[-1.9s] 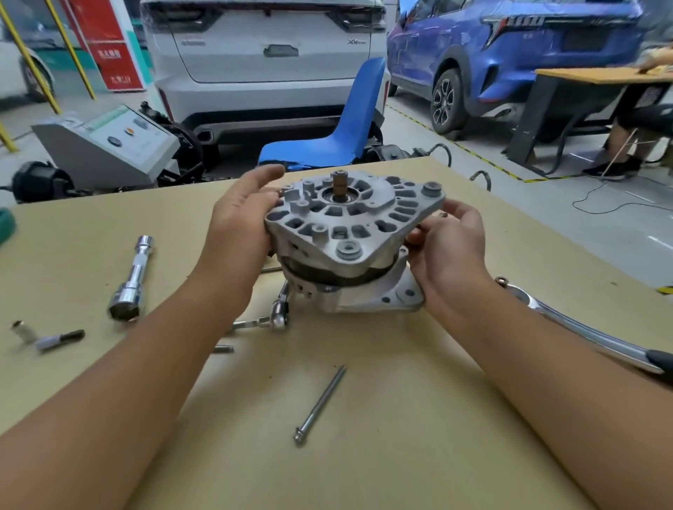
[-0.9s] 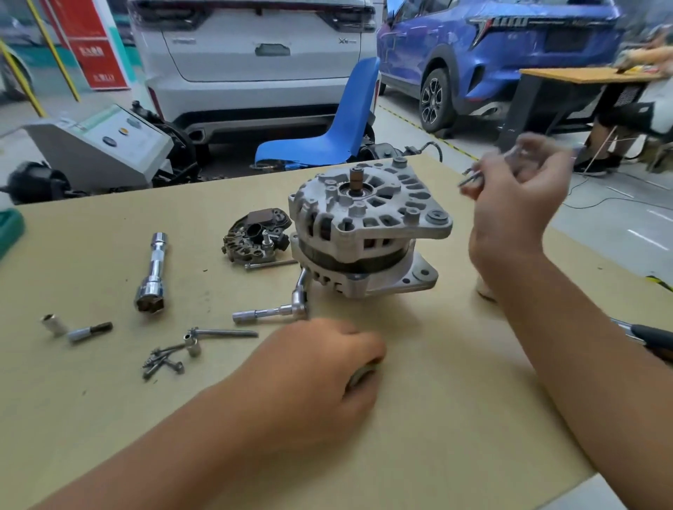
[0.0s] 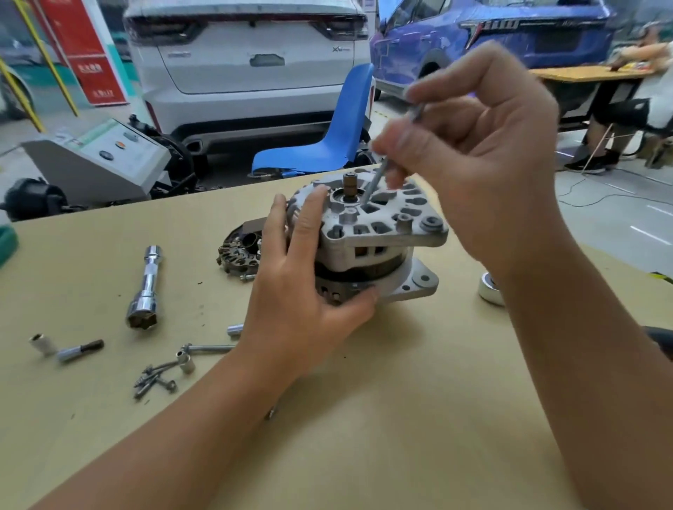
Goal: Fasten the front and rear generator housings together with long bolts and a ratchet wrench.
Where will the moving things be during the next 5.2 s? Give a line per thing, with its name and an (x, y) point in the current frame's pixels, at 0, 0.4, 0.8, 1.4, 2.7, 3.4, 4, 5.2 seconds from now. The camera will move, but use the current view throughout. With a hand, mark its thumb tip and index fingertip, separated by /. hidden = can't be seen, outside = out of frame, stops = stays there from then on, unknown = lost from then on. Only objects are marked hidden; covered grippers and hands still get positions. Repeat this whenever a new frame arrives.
long steel bolt: (386, 161) (349, 214) (346, 222) (347, 218) (354, 250) (357, 260) (363, 263) (367, 260)
small green-handled ratchet wrench with extension and socket: (299, 307) (299, 307) (299, 307) (299, 307) (299, 307) (299, 307) (299, 307) (292, 295)
left hand: (377, 289)/(321, 186) (373, 291)/(325, 188) (372, 291)/(317, 198) (374, 292)/(322, 200) (376, 297)/(321, 201) (370, 300)/(308, 198) (289, 287)/(279, 294) (261, 293)/(252, 300)
right hand: (382, 128)/(415, 102) (335, 192)/(359, 172) (334, 195)/(347, 171) (344, 187)/(354, 172) (341, 222)/(342, 207) (352, 229)/(350, 223) (357, 218)/(360, 223) (383, 154)/(385, 175)

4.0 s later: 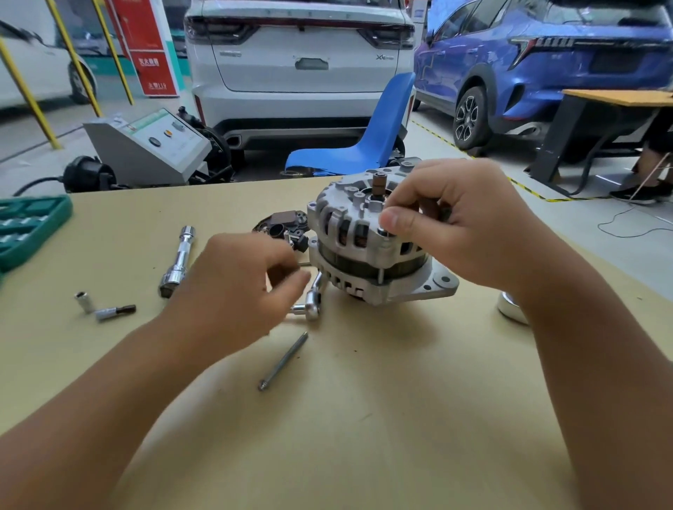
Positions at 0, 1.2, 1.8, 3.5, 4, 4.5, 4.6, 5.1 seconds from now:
long steel bolt: (383, 256) (362, 260) stops
small green-handled ratchet wrench with extension and socket: (314, 294) (311, 285) (258, 232) hidden (421, 143) (387, 139) (395, 144) (399, 141)
left hand: (309, 276)/(299, 281) (282, 280)/(273, 284) (192, 197)/(205, 205) unknown
right hand: (382, 215)/(385, 221) (414, 156)/(414, 177) (414, 155)/(411, 174) unknown

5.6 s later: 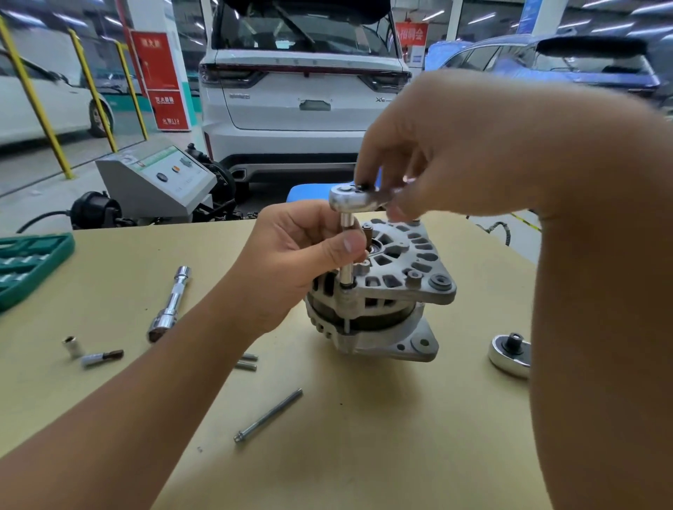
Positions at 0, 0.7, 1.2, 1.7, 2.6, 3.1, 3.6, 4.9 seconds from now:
silver generator housing assembly: (372, 288) (372, 288) (388, 288) (372, 253) stops
small green-handled ratchet wrench with extension and socket: (379, 197) (365, 200) (389, 202) (379, 177) (369, 177) (373, 175) (374, 173) (381, 177)
left hand: (365, 243)/(367, 240) (365, 228)/(355, 239) (395, 305)/(369, 265) (381, 214)/(370, 195) (362, 210)/(366, 200) (366, 208)/(368, 195) (369, 210)/(369, 199) (374, 207)/(379, 199)
right hand: (384, 203)/(362, 203) (364, 217)/(350, 199) (373, 232)/(371, 211) (369, 202)/(358, 193) (367, 190)/(358, 174) (378, 190)/(375, 181) (378, 182)/(362, 173) (389, 196)/(383, 179)

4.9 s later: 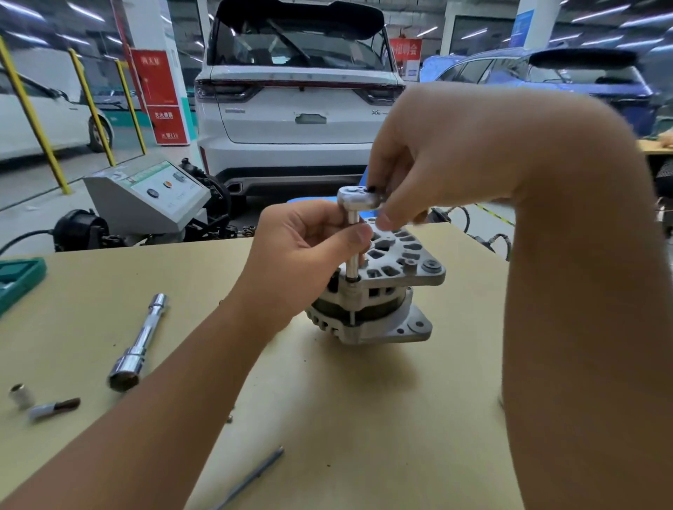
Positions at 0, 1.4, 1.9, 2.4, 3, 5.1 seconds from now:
small green-handled ratchet wrench with extension and socket: (371, 199) (358, 194) (365, 199) (364, 199) (357, 197) (376, 200)
left hand: (364, 232)/(370, 223) (355, 233)/(357, 228) (359, 231)/(363, 220) (361, 237)/(365, 234) (331, 249)/(345, 242) (358, 232)/(365, 233)
right hand: (381, 221)/(373, 202) (365, 201)/(347, 190) (364, 224)/(361, 208) (366, 219)/(348, 193) (353, 219)/(336, 196) (378, 196)/(350, 200)

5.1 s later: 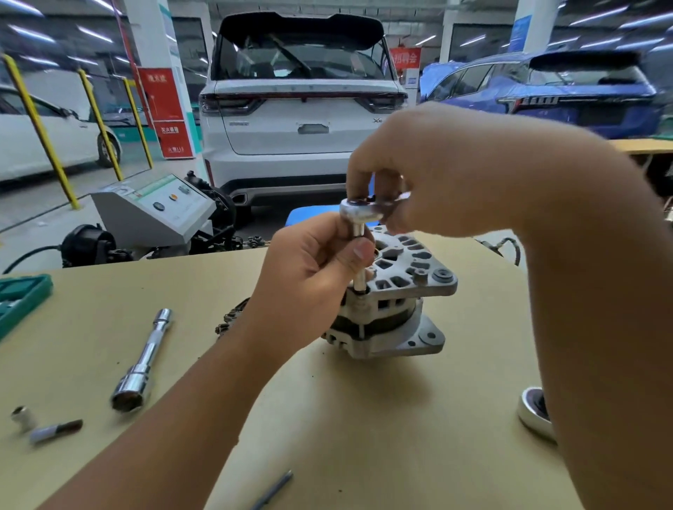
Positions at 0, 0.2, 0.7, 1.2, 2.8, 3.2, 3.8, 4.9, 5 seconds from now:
silver generator housing assembly: (379, 294) (379, 294) (379, 294) (355, 341) outside outside outside (385, 402) (393, 387)
long steel bolt: (361, 321) (361, 321) (361, 321) (361, 321) (361, 321) (361, 321) (361, 321) (363, 394) (366, 378)
small green-handled ratchet wrench with extension and socket: (383, 209) (371, 212) (370, 207) (359, 231) (316, 284) (376, 342) (379, 385) outside outside
left hand: (364, 242)/(372, 243) (369, 238)/(375, 235) (332, 225)/(316, 227) (324, 276)/(329, 269) (232, 374)/(248, 395) (231, 374)/(261, 365) (193, 316)/(203, 345) (382, 286)/(360, 307) (395, 282)/(366, 298)
right hand: (385, 205)/(356, 210) (371, 225)/(367, 218) (359, 228)/(367, 226) (333, 262)/(320, 246) (359, 277)/(429, 164) unknown

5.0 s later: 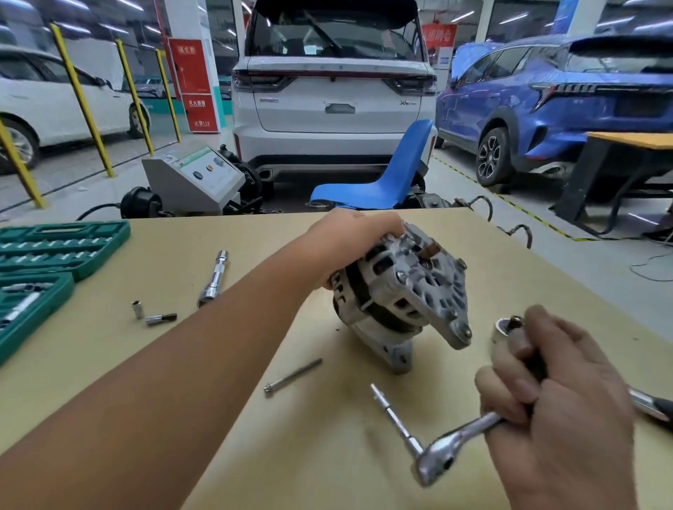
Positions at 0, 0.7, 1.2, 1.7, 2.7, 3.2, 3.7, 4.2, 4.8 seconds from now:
silver generator housing assembly: (400, 292) (414, 273) (403, 269) (403, 269) (404, 272) (343, 265) (323, 274) stops
long steel bolt: (381, 293) (370, 265) (356, 248) (357, 249) (359, 250) (292, 247) hidden hidden hidden
small green-handled ratchet wrench with extension and socket: (478, 426) (536, 398) (472, 313) (427, 218) (424, 197) (313, 161) (333, 206) (334, 217) (321, 220)
left hand: (406, 225)/(384, 241) (404, 221)/(369, 206) (375, 273)/(357, 224) (378, 207)/(369, 206) (397, 273)/(352, 233) (319, 268)/(290, 248) (286, 245)/(285, 235) (292, 241)/(286, 227) (289, 224)/(289, 224)
right hand: (528, 309)/(546, 335) (594, 313)/(604, 344) (533, 260)/(535, 278) (453, 183)/(459, 200) (409, 213)/(401, 195) (302, 164)/(287, 142) (310, 212)/(310, 176) (301, 229)/(298, 186) (313, 232)/(316, 240)

